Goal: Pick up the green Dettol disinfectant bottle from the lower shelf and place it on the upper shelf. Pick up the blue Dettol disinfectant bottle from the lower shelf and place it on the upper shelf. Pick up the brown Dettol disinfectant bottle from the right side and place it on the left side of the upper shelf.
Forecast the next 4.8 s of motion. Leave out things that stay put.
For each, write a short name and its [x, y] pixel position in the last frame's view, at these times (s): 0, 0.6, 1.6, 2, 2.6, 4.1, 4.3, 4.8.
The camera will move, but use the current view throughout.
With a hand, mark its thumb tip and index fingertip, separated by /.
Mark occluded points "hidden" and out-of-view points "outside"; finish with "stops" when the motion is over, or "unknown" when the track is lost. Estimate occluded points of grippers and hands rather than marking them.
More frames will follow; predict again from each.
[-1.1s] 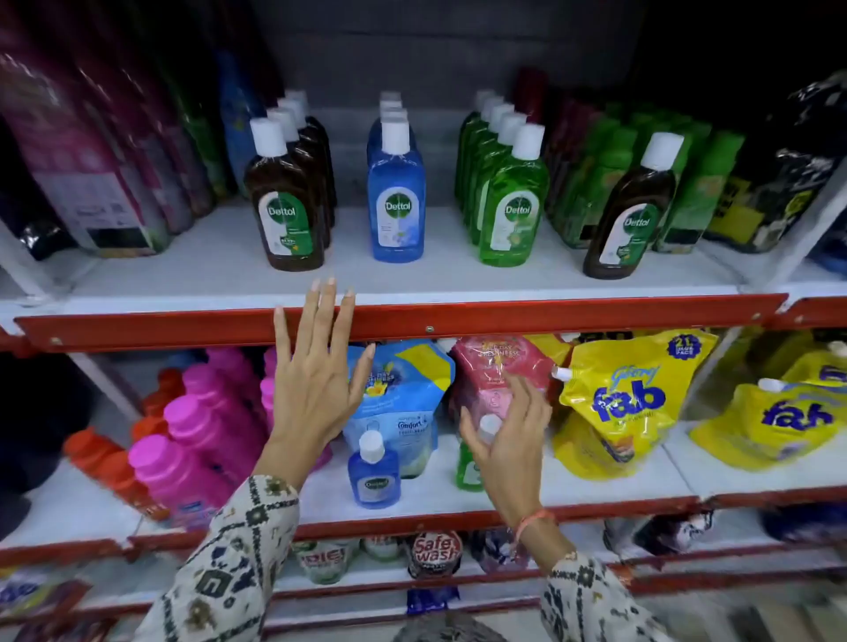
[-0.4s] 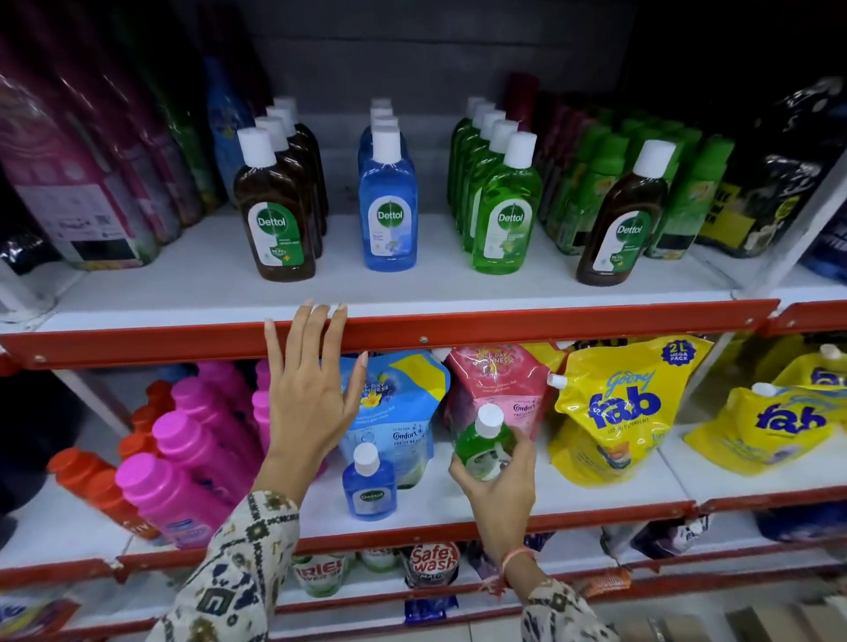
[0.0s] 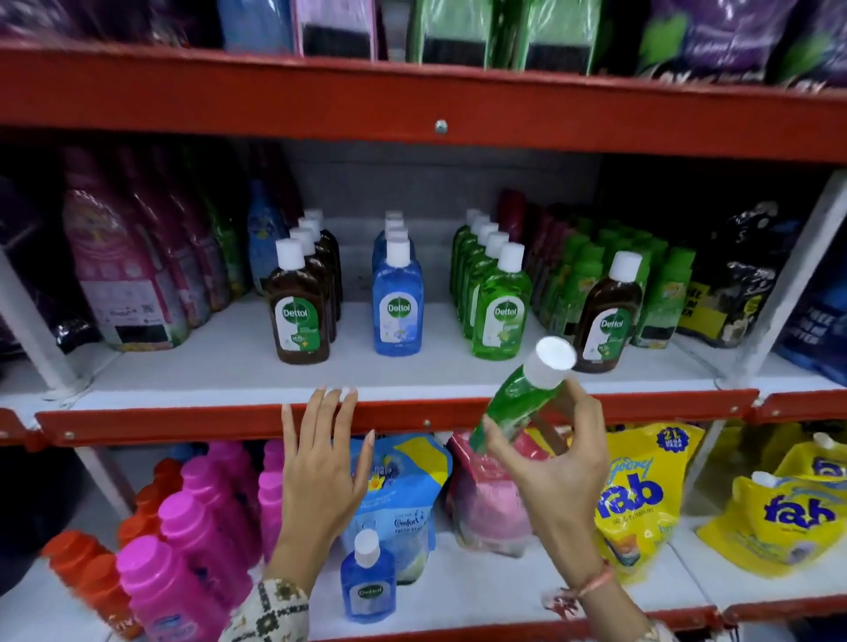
green Dettol bottle: [521, 394] [512, 330] stops
blue Dettol bottle: [368, 580] [368, 580] [368, 580] [369, 573] [406, 366] [396, 328] stops
left hand: [366, 432]/[347, 395] [364, 434]/[348, 395] [313, 430]/[299, 384] [309, 437]/[300, 390] [335, 419]/[324, 368] [375, 402]/[346, 355] [374, 400]/[339, 358] [365, 412]/[334, 363]
right hand: [483, 425]/[550, 372] [491, 334]/[538, 302] [348, 549]/[411, 503] [332, 580]/[386, 558] [365, 376]/[440, 323] [555, 339]/[613, 319] [572, 337]/[644, 324] [571, 328]/[636, 316]

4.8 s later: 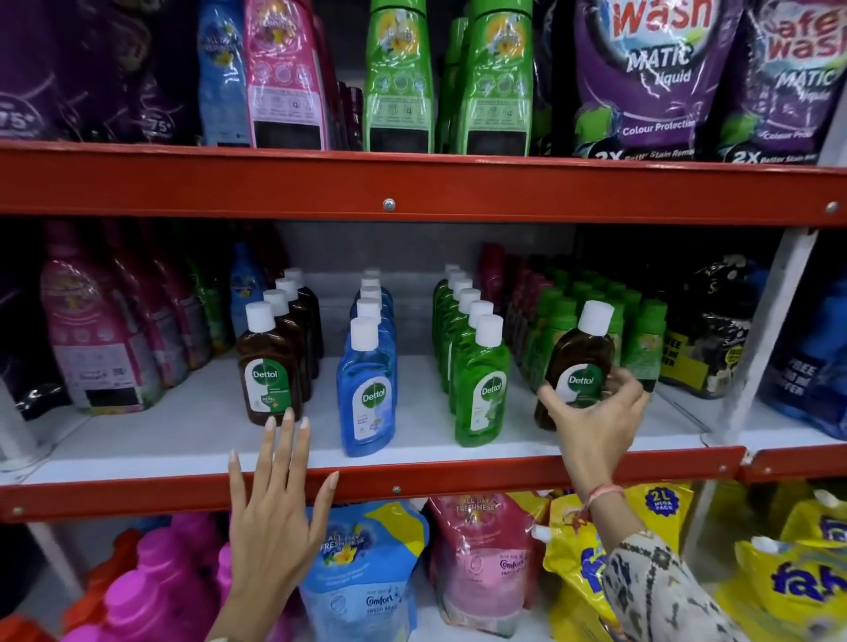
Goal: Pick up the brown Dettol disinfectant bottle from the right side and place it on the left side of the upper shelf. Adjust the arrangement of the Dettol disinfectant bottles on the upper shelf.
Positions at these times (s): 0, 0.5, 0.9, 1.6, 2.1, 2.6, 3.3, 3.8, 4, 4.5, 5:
brown Dettol bottle: [577, 371] [308, 377] [265, 397] [247, 397] stops
left hand: [330, 478]/[300, 426] [219, 470]/[198, 421] [189, 464]/[176, 414] [158, 412]/[223, 394] [147, 405]/[222, 394] [269, 407]/[322, 402] [302, 383]/[353, 408] [330, 410]/[375, 405] [433, 390]/[434, 397] [455, 371]/[472, 393] [445, 370]/[479, 393]
right hand: [543, 384]/[609, 370] [260, 407]/[336, 360] [220, 417]/[290, 387] [270, 388]/[268, 429] [267, 394]/[272, 425] [398, 382]/[407, 387] [399, 383]/[395, 427] [521, 378]/[490, 388] [530, 371]/[517, 385] [518, 378]/[508, 421] [534, 371]/[538, 433]

